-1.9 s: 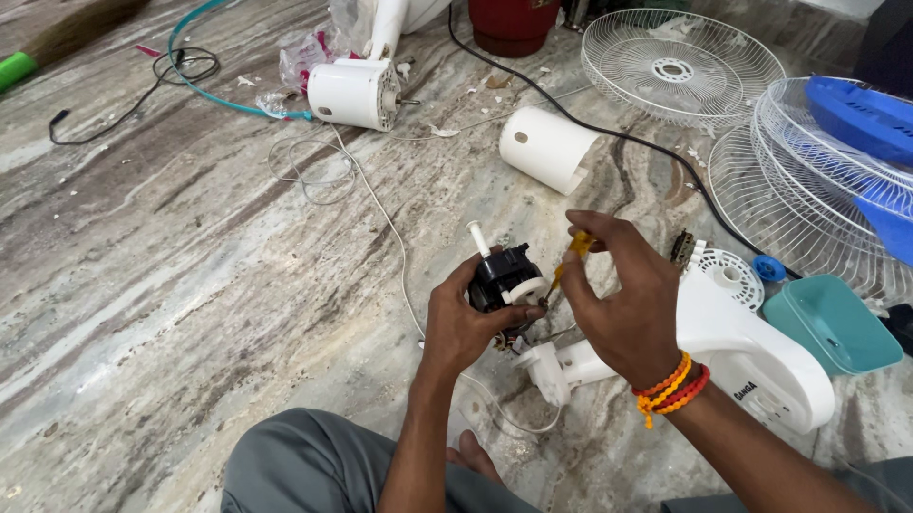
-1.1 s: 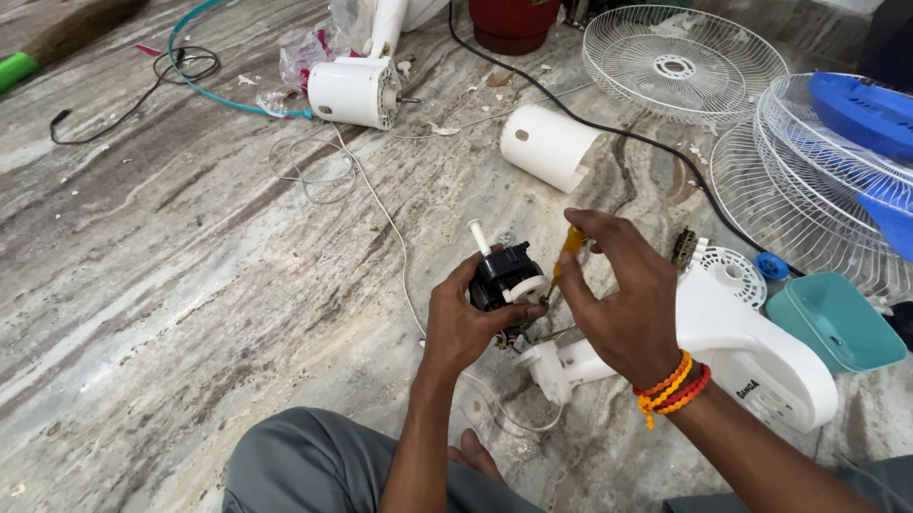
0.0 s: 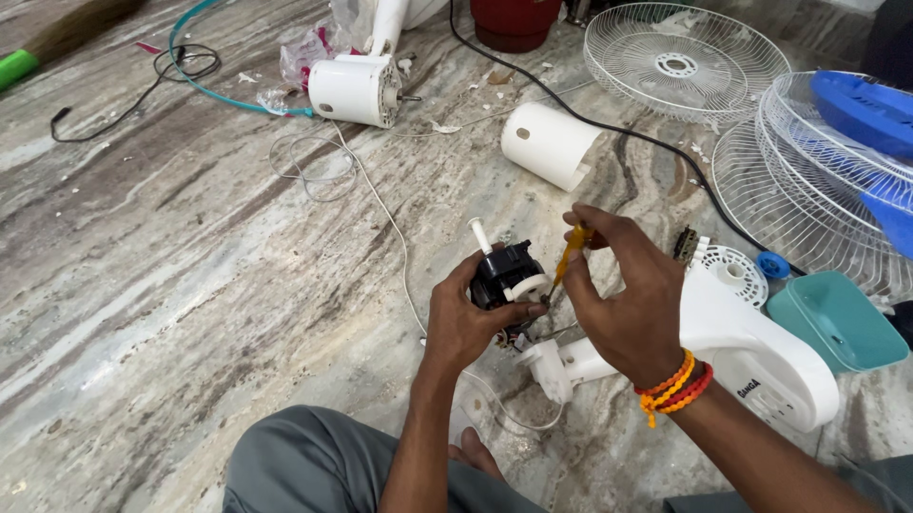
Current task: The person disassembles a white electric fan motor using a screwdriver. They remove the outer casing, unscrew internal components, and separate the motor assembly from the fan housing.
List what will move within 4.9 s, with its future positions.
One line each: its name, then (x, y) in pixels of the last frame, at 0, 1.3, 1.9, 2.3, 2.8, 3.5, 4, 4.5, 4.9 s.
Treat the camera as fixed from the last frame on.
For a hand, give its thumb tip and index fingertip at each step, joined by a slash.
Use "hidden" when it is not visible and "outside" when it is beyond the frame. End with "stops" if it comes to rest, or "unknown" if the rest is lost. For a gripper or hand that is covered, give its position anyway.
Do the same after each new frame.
right hand: (572, 253)/(580, 215) (576, 247)/(574, 208) (562, 249)/(574, 216) (565, 249)/(578, 211) (569, 244)/(585, 198) (566, 248)/(574, 212) (579, 255)/(588, 207) (577, 250)/(581, 206) (575, 245)/(589, 196)

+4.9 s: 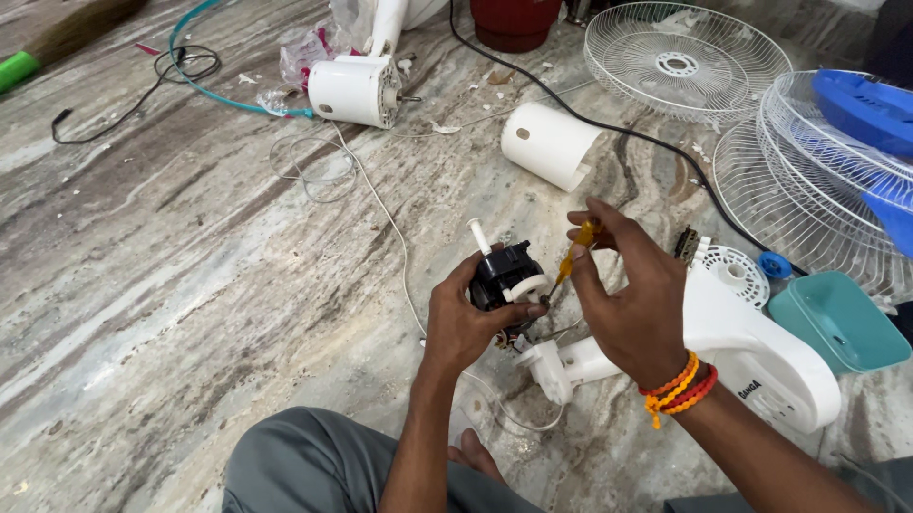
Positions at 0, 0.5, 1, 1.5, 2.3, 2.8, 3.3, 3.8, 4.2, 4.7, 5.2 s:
yellow-handled screwdriver: (573, 255) (584, 282) hidden hidden (574, 288) (645, 272) (854, 277) (876, 315) (829, 336) hidden hidden
teal plastic container: (839, 322) (839, 322) (839, 322) (839, 322) (839, 322) (839, 322) (839, 322) (839, 322) (842, 315) (821, 229) (619, 234)
long metal screw: hidden hidden hidden hidden (546, 291) (597, 267) (799, 293) (828, 325) hidden hidden hidden
left hand: (538, 310)/(506, 255) (539, 307)/(503, 253) (538, 307)/(502, 254) (538, 307)/(501, 250) (537, 309)/(501, 253) (542, 310)/(501, 250) (540, 299)/(488, 257) (538, 306)/(497, 252) (534, 305)/(495, 251) (513, 298)/(493, 248) (520, 296)/(493, 245)
right hand: (575, 246)/(588, 197) (560, 286)/(560, 277) (553, 299)/(552, 298) (547, 307)/(554, 298) (553, 291)/(553, 284) (605, 268)/(597, 256) (803, 280)/(803, 271) (837, 316)/(839, 307) (798, 338)/(807, 324) (804, 264)/(805, 252) (631, 261)/(623, 258)

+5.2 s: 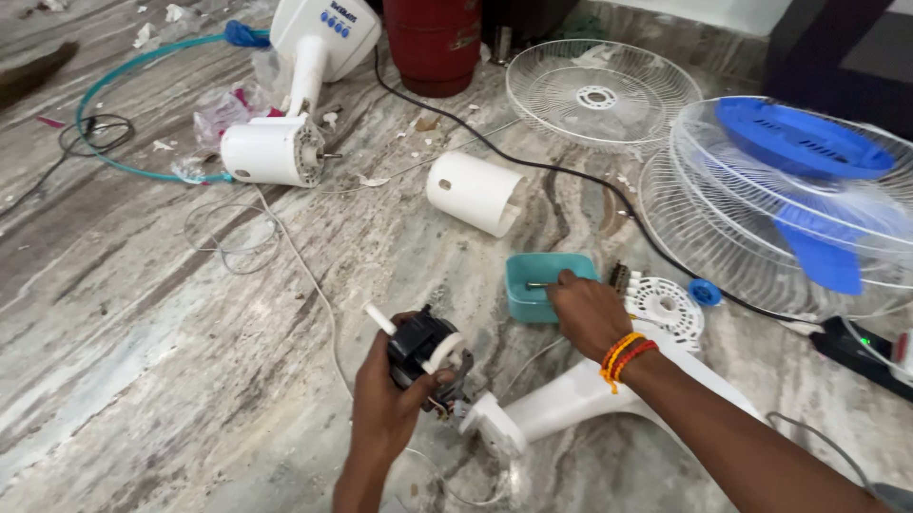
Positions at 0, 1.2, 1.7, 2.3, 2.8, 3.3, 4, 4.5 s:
yellow-handled screwdriver: hidden (535, 371) (483, 375) (473, 366) (459, 365) (455, 355) (456, 367) (451, 365)
left hand: (447, 369)/(416, 315) (453, 367)/(408, 320) (454, 371)/(406, 331) (460, 372)/(409, 336) (464, 370)/(404, 339) stops
right hand: (570, 307)/(563, 304) (531, 371)/(535, 339) (474, 377)/(482, 354) (458, 371)/(469, 338) (445, 353)/(468, 342) (443, 351)/(448, 321) (451, 350)/(450, 330) (435, 361)/(445, 334)

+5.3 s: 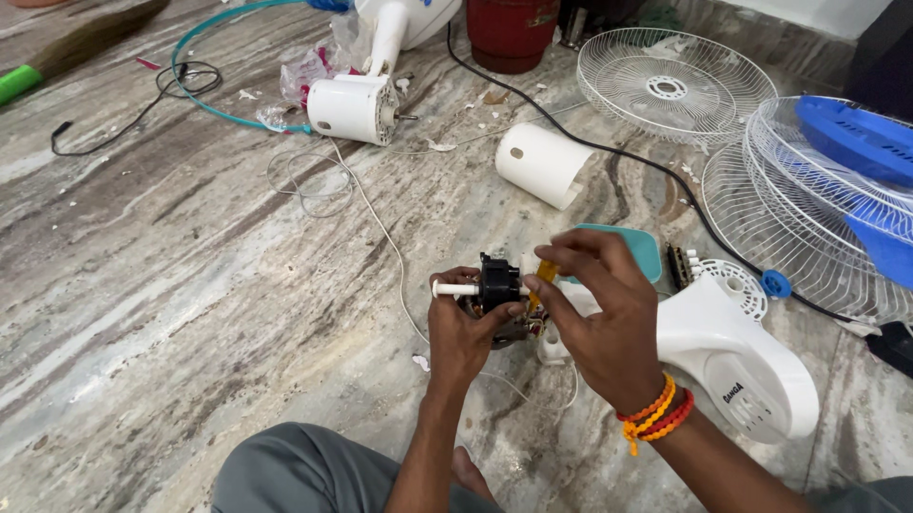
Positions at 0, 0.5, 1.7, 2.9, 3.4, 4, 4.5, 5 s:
right hand: (537, 280)/(544, 250) (538, 278)/(544, 247) (542, 271)/(554, 237) (542, 272)/(552, 238) (543, 275)/(562, 232) (541, 278)/(553, 240) (539, 274)/(556, 241) (544, 272)/(567, 229)

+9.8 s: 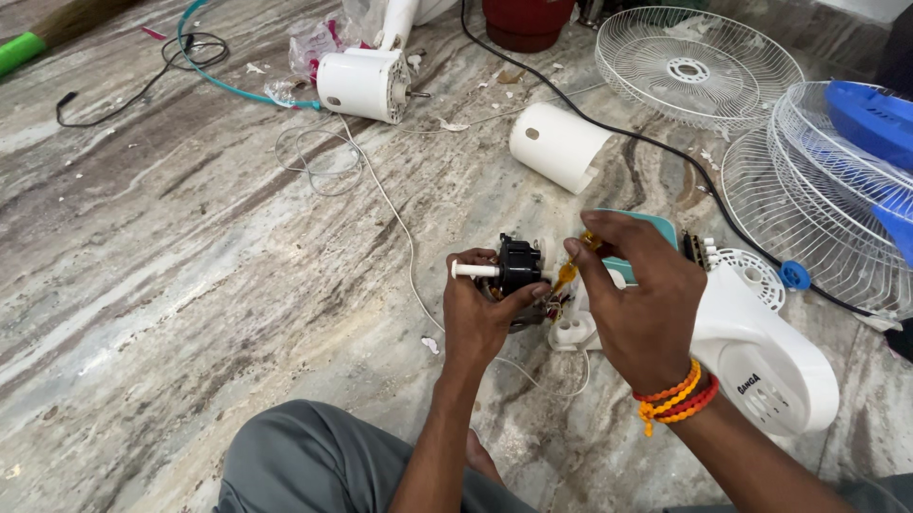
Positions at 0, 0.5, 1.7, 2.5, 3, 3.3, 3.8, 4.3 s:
right hand: (573, 241)/(587, 220) (572, 250)/(577, 218) (559, 249)/(580, 227) (555, 250)/(564, 219) (554, 251)/(563, 221) (566, 250)/(571, 217) (566, 250)/(574, 218) (554, 254)/(563, 224)

